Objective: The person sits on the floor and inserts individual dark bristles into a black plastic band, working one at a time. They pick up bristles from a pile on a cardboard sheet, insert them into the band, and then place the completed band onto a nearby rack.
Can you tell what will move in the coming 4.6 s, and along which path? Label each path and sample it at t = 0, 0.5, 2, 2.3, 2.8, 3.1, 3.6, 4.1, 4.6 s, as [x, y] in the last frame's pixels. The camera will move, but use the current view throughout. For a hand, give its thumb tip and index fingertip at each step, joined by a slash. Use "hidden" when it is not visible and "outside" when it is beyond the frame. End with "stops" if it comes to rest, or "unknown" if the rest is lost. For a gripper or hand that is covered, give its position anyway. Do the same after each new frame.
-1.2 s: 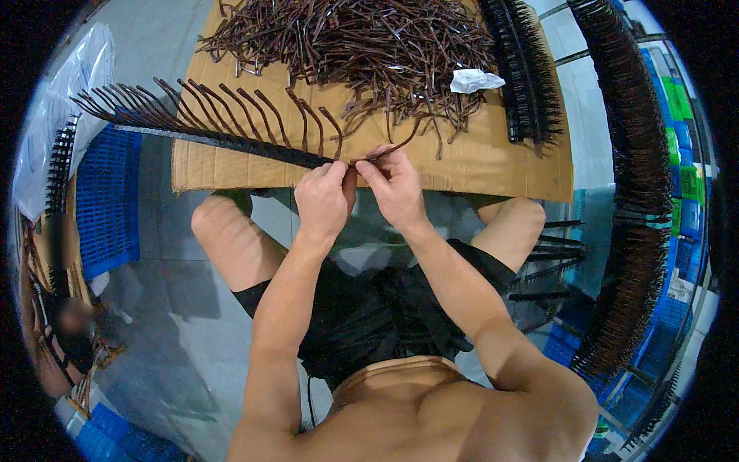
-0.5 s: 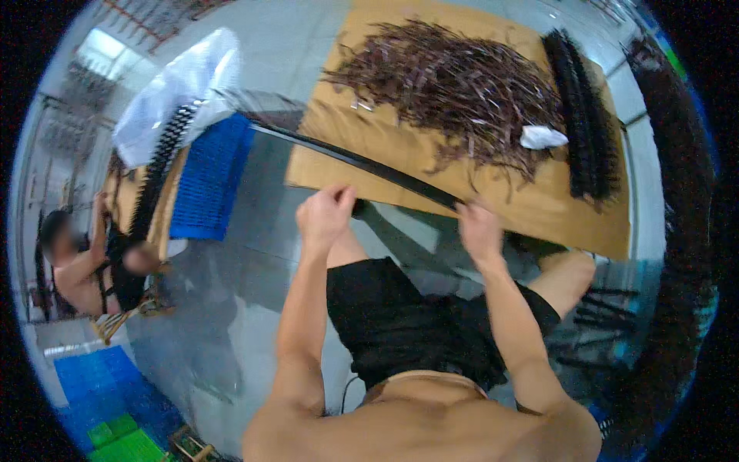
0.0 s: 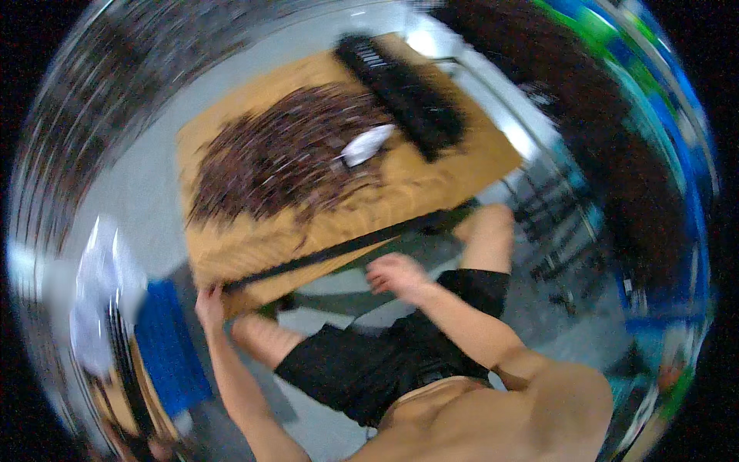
black band with brown bristles: [341, 248] [432, 242] [634, 293] [638, 287] hidden hidden hidden hidden hidden
black plastic toothed band: hidden hidden hidden hidden hidden hidden hidden [398, 66] [317, 214]
left hand: [216, 284]/[213, 280] [256, 293]/[248, 276] [493, 327]/[488, 319] [458, 295]/[457, 291] [425, 284]/[425, 284] [398, 282]/[402, 296] [371, 285]/[379, 298] [367, 281]/[374, 297] [309, 247]/[316, 233]
right hand: [372, 251]/[369, 255] [384, 257]/[371, 246] [617, 322]/[611, 317] [633, 297]/[627, 293] [593, 300]/[585, 299] [474, 181]/[476, 181] [445, 128]/[446, 135] [452, 92]/[447, 96] [434, 185]/[423, 192]

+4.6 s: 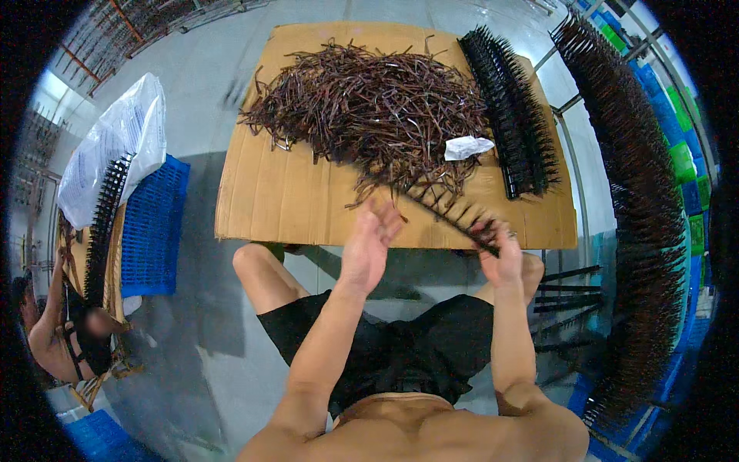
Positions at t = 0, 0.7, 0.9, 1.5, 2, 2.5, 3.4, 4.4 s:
black plastic toothed band: [387, 185] [368, 217] [366, 218] [380, 229] [392, 219] [386, 222] [385, 220] [374, 215]
left hand: [370, 216]/[381, 204] [243, 217]/[231, 209] [250, 212]/[248, 201] [269, 229]/[272, 225] [279, 201]/[279, 197] [289, 210]/[287, 204] [293, 209]/[289, 202] [281, 195]/[277, 198]
right hand: [506, 222]/[494, 222] [416, 195]/[396, 189] [381, 207]/[375, 204] [393, 204]/[382, 201] [392, 177]/[387, 176] [378, 167]/[368, 163] [357, 179]/[354, 170] [319, 169]/[324, 159]

